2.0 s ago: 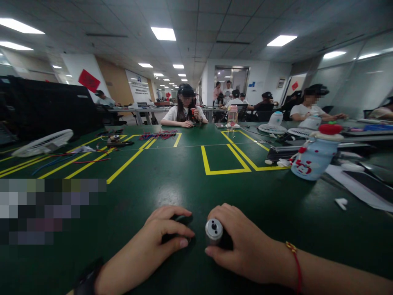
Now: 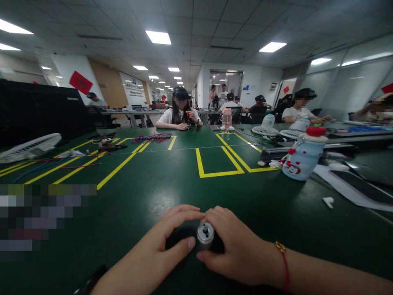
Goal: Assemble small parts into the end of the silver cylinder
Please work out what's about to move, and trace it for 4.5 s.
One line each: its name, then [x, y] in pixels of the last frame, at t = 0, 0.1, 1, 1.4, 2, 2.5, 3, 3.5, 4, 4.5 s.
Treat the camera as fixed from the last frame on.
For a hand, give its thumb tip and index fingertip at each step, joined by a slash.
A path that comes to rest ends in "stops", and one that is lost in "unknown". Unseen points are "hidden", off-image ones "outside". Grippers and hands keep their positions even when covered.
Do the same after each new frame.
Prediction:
small metal nut: [205, 229] [205, 229] [207, 227] [180, 239] [181, 246] [181, 246] [197, 221] [203, 227] [208, 229] [208, 229]
left hand: [193, 237]/[207, 220] [193, 235]/[205, 220] [204, 226]/[212, 230] [176, 235]/[184, 237] [170, 246]/[182, 232] [177, 262]/[187, 227] [192, 222]/[204, 219] [199, 228]/[219, 218] [182, 255]/[192, 233] [195, 242]/[202, 225]

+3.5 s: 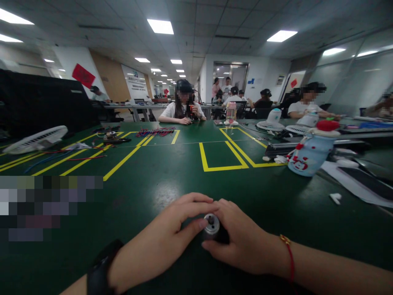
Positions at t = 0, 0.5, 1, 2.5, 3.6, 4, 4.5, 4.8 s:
left hand: [205, 219]/[225, 210] [188, 244]/[197, 224] [201, 232]/[208, 217] [185, 245]/[190, 232] [190, 224]/[206, 210] [186, 257]/[194, 214] [193, 244]/[199, 209] [209, 215]/[216, 218]

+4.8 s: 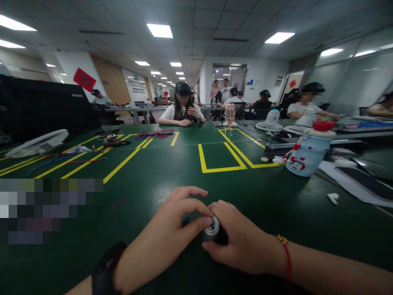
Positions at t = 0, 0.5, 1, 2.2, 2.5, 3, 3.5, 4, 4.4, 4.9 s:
small metal nut: [211, 219] [188, 238] [188, 239] [188, 239] [210, 220] [209, 221] [209, 221] [190, 230] [190, 240] [190, 240]
left hand: [206, 217]/[213, 220] [183, 234]/[189, 238] [185, 245]/[190, 236] [198, 224]/[208, 216] [207, 223]/[214, 218] [181, 268]/[191, 216] [204, 226]/[214, 214] [186, 231]/[197, 228] [184, 251]/[196, 222] [188, 246]/[193, 236]

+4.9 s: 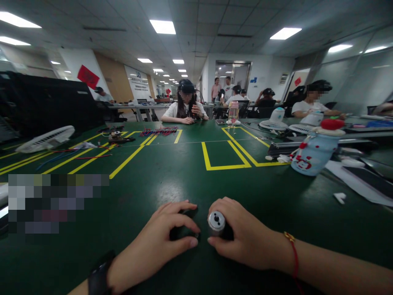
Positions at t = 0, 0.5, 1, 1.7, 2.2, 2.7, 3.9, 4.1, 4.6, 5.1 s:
small metal nut: [196, 235] [217, 214] [216, 217] [216, 217] [216, 216] [199, 220] [198, 234] [198, 234] [205, 213] [217, 217]
left hand: [194, 240]/[199, 231] [211, 213]/[221, 214] [199, 219]/[210, 203] [193, 231]/[204, 209] [215, 219]/[221, 213] [198, 220]/[205, 217] [186, 249]/[195, 227] [189, 247]/[197, 228] [203, 216]/[210, 215] [212, 215]/[222, 216]
right hand: [215, 241]/[211, 224] [213, 242]/[213, 223] [214, 243]/[212, 224] [215, 241]/[211, 224] [214, 241]/[212, 223] [214, 242]/[212, 224] [221, 252]/[214, 224] stops

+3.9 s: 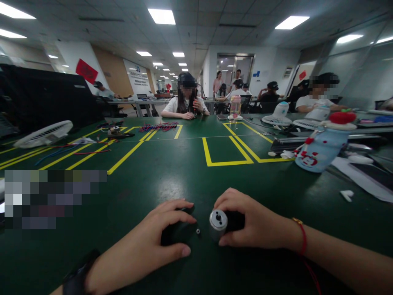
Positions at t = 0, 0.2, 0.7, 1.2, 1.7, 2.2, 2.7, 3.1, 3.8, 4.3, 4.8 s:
small metal nut: [198, 231] [198, 231] [207, 211] [219, 214] [217, 216] [217, 216] [217, 213] [200, 230] [198, 232] [208, 209] [218, 212]
left hand: [186, 246]/[196, 224] [189, 245]/[198, 225] [204, 214]/[212, 212] [214, 213]/[224, 214] [200, 219]/[209, 208] [184, 235]/[195, 219] [213, 212]/[222, 213] [195, 231]/[205, 229] [180, 240]/[190, 220] [205, 212]/[213, 213] [212, 213]/[221, 216]

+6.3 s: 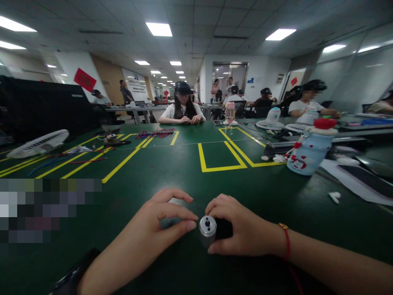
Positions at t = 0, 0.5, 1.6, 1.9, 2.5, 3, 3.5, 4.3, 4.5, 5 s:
small metal nut: [196, 221] [192, 238] [196, 217] [208, 218] [207, 221] [207, 221] [196, 223] [189, 238] [192, 218] [208, 222]
left hand: [191, 222]/[200, 224] [187, 240]/[196, 237] [193, 220]/[199, 222] [203, 220]/[210, 221] [176, 243]/[184, 214] [188, 231]/[195, 207] [191, 223]/[200, 225] [184, 240]/[190, 239] [189, 221]/[195, 221] [199, 223]/[212, 218]

